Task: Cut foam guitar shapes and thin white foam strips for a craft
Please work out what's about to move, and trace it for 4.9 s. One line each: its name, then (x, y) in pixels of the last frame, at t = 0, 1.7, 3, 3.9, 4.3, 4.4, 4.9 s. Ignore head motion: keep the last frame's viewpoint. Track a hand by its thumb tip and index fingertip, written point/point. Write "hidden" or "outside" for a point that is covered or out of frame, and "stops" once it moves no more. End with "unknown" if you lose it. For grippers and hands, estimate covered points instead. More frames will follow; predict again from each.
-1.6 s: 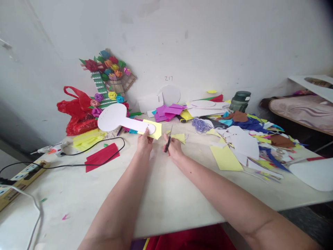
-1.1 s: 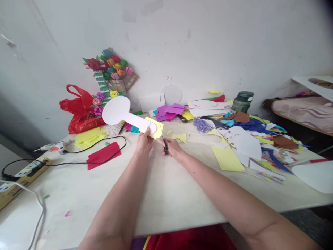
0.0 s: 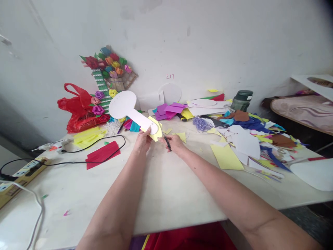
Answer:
white and yellow foam guitar cutout: (131, 112) (119, 123) (120, 125) (124, 118) (127, 119) stops

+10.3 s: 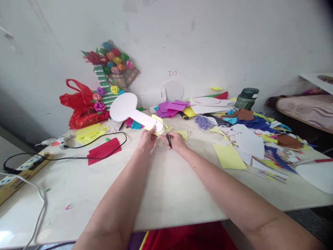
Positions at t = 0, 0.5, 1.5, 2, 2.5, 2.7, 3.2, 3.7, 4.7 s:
white and yellow foam guitar cutout: (132, 112) (132, 113) (134, 111) (134, 111) (135, 112) (135, 111) (138, 109) (139, 109) (143, 110)
left hand: (156, 127)/(154, 122) (155, 127)/(153, 122) (156, 127)/(154, 123) (155, 127)/(154, 122) (155, 128)/(154, 124) (155, 128)/(154, 124) (158, 129)/(157, 126) stops
right hand: (161, 137)/(163, 140) (161, 137)/(164, 140) (162, 136)/(166, 139) (163, 137)/(165, 139) (163, 138)/(165, 139) (163, 138)/(166, 139) (164, 137)/(170, 141) stops

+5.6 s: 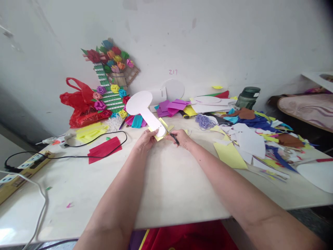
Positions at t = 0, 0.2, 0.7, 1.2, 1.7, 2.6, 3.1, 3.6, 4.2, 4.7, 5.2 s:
white and yellow foam guitar cutout: (144, 110) (147, 109) (147, 108) (147, 108) (149, 108) (151, 108) (151, 108) (153, 108) (154, 108) stops
left hand: (159, 131)/(160, 126) (161, 132)/(162, 128) (161, 131)/(162, 128) (161, 132)/(162, 128) (162, 132)/(163, 128) (162, 133)/(164, 129) (162, 133)/(164, 129) (163, 134)/(165, 129) stops

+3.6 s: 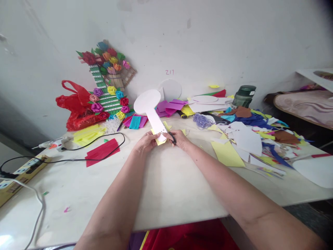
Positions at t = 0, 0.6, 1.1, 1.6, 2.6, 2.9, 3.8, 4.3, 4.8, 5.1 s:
white and yellow foam guitar cutout: (150, 109) (151, 108) (152, 108) (154, 108) (155, 108) (155, 106) (157, 106) (155, 104) (153, 105) (157, 105)
black-handled scissors: (170, 134) (171, 134) (171, 134) (171, 134) (171, 134) (172, 134) (172, 134) (170, 132) (177, 126) (175, 127)
left hand: (161, 135)/(163, 130) (161, 136)/(163, 131) (161, 136)/(163, 131) (162, 136)/(164, 132) (161, 136)/(164, 132) (162, 136)/(164, 132) (162, 138)/(165, 133) (161, 138)/(164, 132) (158, 135)/(160, 131) (154, 132)/(158, 124)
right hand: (162, 134)/(168, 139) (162, 134)/(168, 140) (163, 134)/(168, 139) (163, 134)/(169, 139) (163, 134)/(167, 138) (164, 131)/(165, 138) (164, 133)/(167, 139) (163, 134)/(168, 137) (170, 125)/(172, 130) (171, 132)/(175, 131)

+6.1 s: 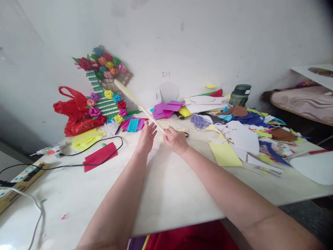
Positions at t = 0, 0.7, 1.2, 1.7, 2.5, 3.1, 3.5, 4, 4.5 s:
white and yellow foam guitar cutout: (136, 101) (133, 110) (144, 106) (147, 105) (146, 103) (147, 104) (141, 107) (132, 114) (125, 111)
left hand: (147, 124)/(150, 119) (147, 127)/(147, 124) (145, 125)/(154, 125) (151, 129)/(152, 128) (152, 127)/(156, 129) (153, 129)/(158, 131) (155, 131)/(156, 130) (156, 133)/(156, 131) (154, 131)/(154, 129)
right hand: (165, 134)/(164, 134) (158, 141)/(157, 137) (160, 137)/(161, 139) (160, 136)/(161, 138) (159, 137)/(161, 138) (160, 136)/(163, 139) (160, 136)/(160, 140) (161, 137)/(161, 137) (159, 143)/(159, 130)

